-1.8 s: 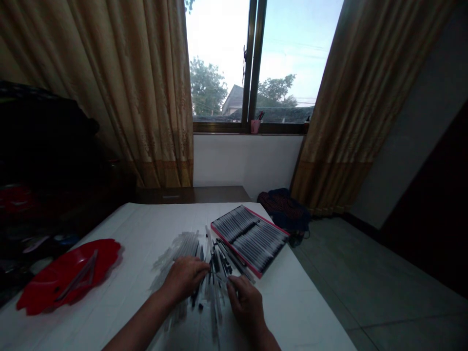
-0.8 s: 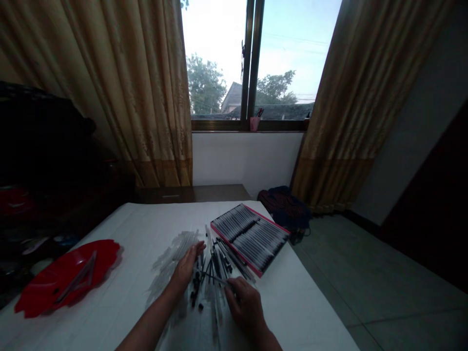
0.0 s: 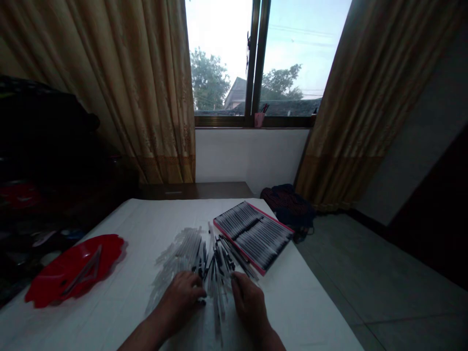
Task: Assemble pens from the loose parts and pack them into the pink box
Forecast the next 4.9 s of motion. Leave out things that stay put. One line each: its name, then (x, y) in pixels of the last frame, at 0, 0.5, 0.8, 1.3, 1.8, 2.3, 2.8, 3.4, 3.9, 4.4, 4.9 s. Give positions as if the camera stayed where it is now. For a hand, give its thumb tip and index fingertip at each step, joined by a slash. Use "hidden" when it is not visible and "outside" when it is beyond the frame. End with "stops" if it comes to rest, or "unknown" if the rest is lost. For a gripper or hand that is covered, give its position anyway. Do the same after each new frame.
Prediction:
clear pen with black ink: (234, 276) (229, 280) (222, 283) (219, 286) (218, 288) (217, 290) (216, 291) stops
left hand: (198, 300)/(205, 298) (202, 295)/(205, 297) (204, 283)/(205, 287) (205, 286)/(207, 288) (204, 290)/(207, 291) (205, 291)/(206, 294) (205, 290)/(205, 294) (205, 291)/(205, 295) (202, 291)/(202, 295) (200, 290)/(200, 295) (197, 288)/(197, 292)
right hand: (235, 281)/(230, 277) (232, 286)/(226, 281) (227, 292)/(222, 290) (225, 294)/(221, 291) (224, 294)/(223, 295) (221, 295)/(222, 292) (221, 295)/(221, 293) (222, 293)/(221, 297) (221, 292)/(219, 291) stops

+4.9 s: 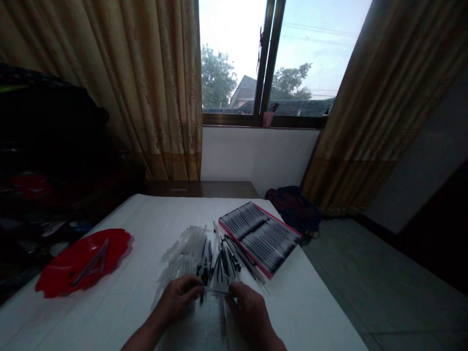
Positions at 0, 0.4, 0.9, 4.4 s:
clear pen with black ink: (219, 292) (217, 291) (216, 292) (231, 318)
left hand: (203, 287)/(202, 291) (201, 285)/(200, 288) (200, 288)/(199, 290) (226, 320)/(226, 319)
right hand: (229, 293)/(228, 291) (229, 294)/(228, 291) (231, 295)/(229, 294) (241, 326)/(231, 320)

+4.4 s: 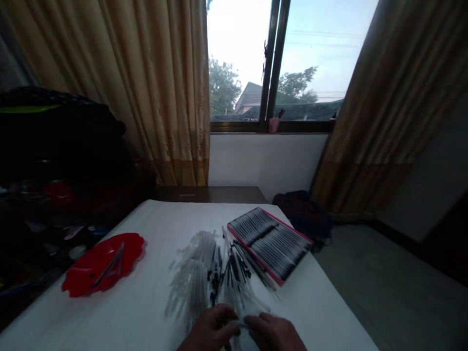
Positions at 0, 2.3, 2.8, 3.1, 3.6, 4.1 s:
clear pen with black ink: (244, 325) (277, 247) hidden hidden hidden hidden
right hand: (253, 333)/(243, 327) (276, 245)/(272, 245) (267, 270)/(259, 264) (259, 296)/(253, 287) (257, 291)/(254, 288) (260, 290)/(257, 282)

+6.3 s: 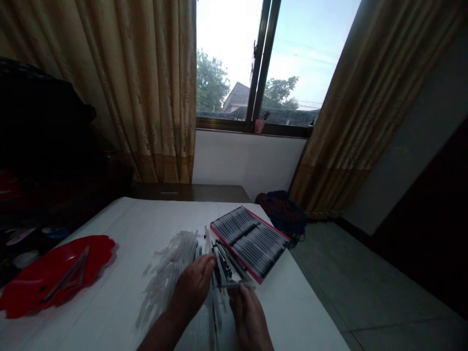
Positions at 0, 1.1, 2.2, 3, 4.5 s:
clear pen barrel: (239, 285) (250, 293) (248, 292) (249, 298) (211, 309)
left hand: (213, 262)/(219, 263) (199, 299)/(202, 291) (202, 277)/(206, 275) (209, 289)/(208, 292) (197, 296)/(198, 289)
right hand: (240, 284)/(238, 288) (249, 289)/(246, 289) (248, 291)/(242, 284) (251, 281)/(249, 279) (212, 313)/(201, 308)

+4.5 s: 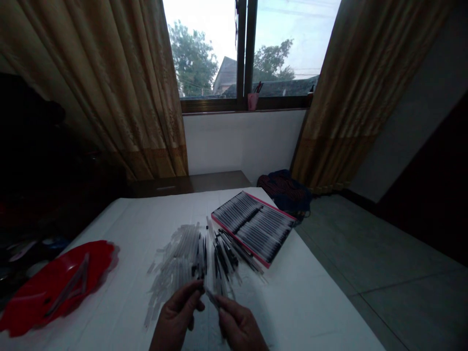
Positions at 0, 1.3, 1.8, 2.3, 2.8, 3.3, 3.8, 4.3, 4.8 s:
clear pen barrel: (217, 304) (248, 280) (237, 282) (243, 282) stops
left hand: (199, 294)/(202, 284) (213, 312)/(213, 306) (212, 298)/(212, 292) (221, 287)/(221, 282) (219, 289)/(222, 284) stops
right hand: (217, 309)/(207, 304) (253, 275)/(245, 273) (242, 280)/(235, 278) (241, 282)/(243, 287) (251, 281)/(249, 275) (259, 282)/(257, 278) (261, 280)/(258, 276) (258, 276)/(258, 283) (261, 277)/(258, 282)

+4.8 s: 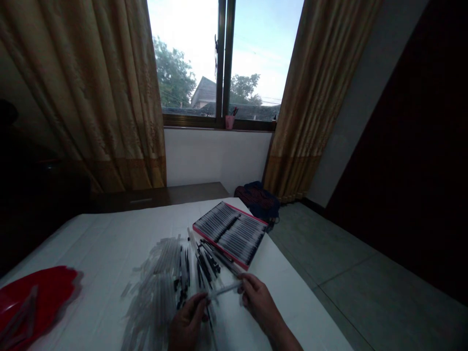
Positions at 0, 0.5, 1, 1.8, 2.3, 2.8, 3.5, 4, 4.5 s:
clear pen barrel: (226, 290) (226, 289) (228, 290) (229, 289) (247, 288) (242, 283) (211, 279) (198, 288) (201, 293)
clear pen cap: hidden hidden hidden hidden hidden (121, 303) (143, 284) (179, 289) (190, 292)
left hand: (206, 300)/(207, 296) (207, 301)/(208, 297) (206, 301)/(207, 297) (208, 303)/(210, 296) (212, 307)/(214, 302) (119, 310)/(124, 304) (141, 291)/(144, 287) (180, 290)/(181, 287) (190, 298)/(191, 296)
right hand: (242, 278)/(239, 285) (241, 280)/(238, 281) (241, 283)/(239, 282) (243, 284)/(240, 280) (254, 273)/(248, 275) (239, 273)/(235, 271) (207, 288)/(203, 285) (204, 290)/(195, 294) (211, 296)/(201, 297)

